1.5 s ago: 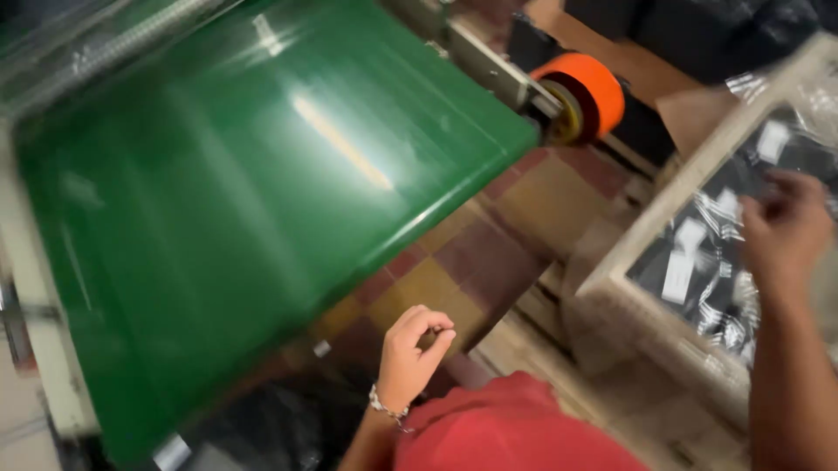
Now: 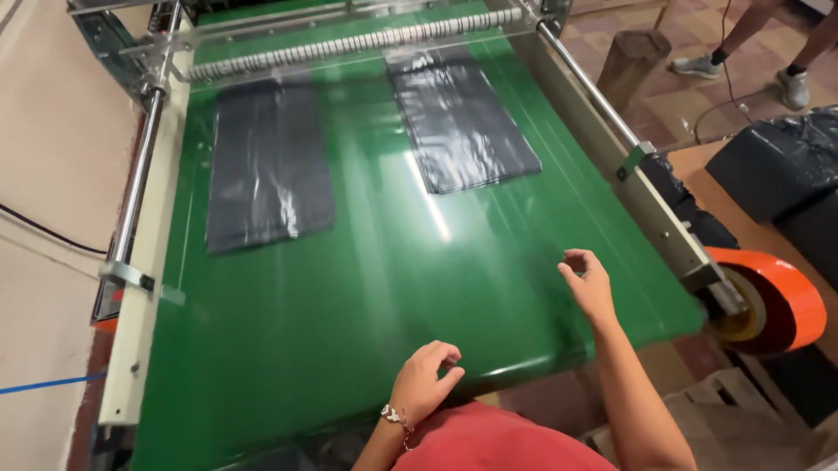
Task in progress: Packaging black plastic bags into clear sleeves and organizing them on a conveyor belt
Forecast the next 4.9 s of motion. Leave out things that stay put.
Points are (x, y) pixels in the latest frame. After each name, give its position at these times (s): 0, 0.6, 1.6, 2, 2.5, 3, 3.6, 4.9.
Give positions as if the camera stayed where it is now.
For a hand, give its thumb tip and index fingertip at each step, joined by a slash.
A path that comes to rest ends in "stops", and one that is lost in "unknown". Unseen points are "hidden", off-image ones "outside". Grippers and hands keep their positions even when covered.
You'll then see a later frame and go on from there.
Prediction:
stack of black plastic bags: (458, 118) (506, 223) (509, 218) (510, 263) (482, 259) (490, 262) (494, 282) (500, 302)
left hand: (457, 370)/(457, 364) (509, 351)/(496, 303) (489, 325)/(495, 315) (482, 320)/(464, 319) (429, 225)/(421, 229) (475, 228)/(464, 215) (407, 233)/(457, 238) (502, 345)/(484, 345)
right hand: (561, 265)/(565, 255) (566, 269)/(606, 258) (592, 246)/(604, 218) (621, 316)/(599, 283) (523, 205)/(524, 203) (508, 204)/(510, 173) (534, 240)/(525, 226) (495, 345)/(483, 320)

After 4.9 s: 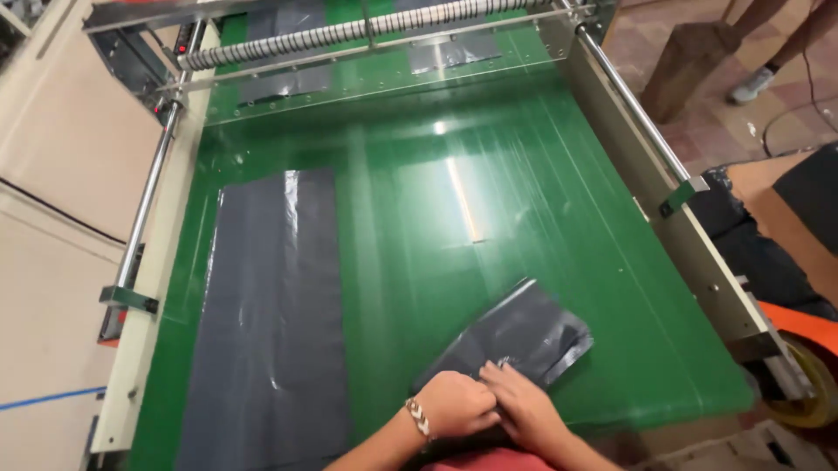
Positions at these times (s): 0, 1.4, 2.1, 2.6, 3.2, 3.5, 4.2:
stack of black plastic bags: (511, 347) (564, 332) stops
stack of black plastic bags: (272, 321) (289, 316) (317, 322) (372, 309) (364, 313) (354, 309) (359, 342)
left hand: (498, 415)/(479, 410) outside/(305, 412) outside/(227, 463) (258, 276)/(258, 275) (266, 272)/(255, 267) (309, 295)/(304, 287) (214, 333)/(270, 324)
right hand: (492, 410)/(481, 381) (356, 376)/(350, 359) (361, 422)/(349, 411) (391, 268)/(395, 259) (362, 255)/(390, 235) (360, 252)/(387, 236) (369, 317)/(376, 316)

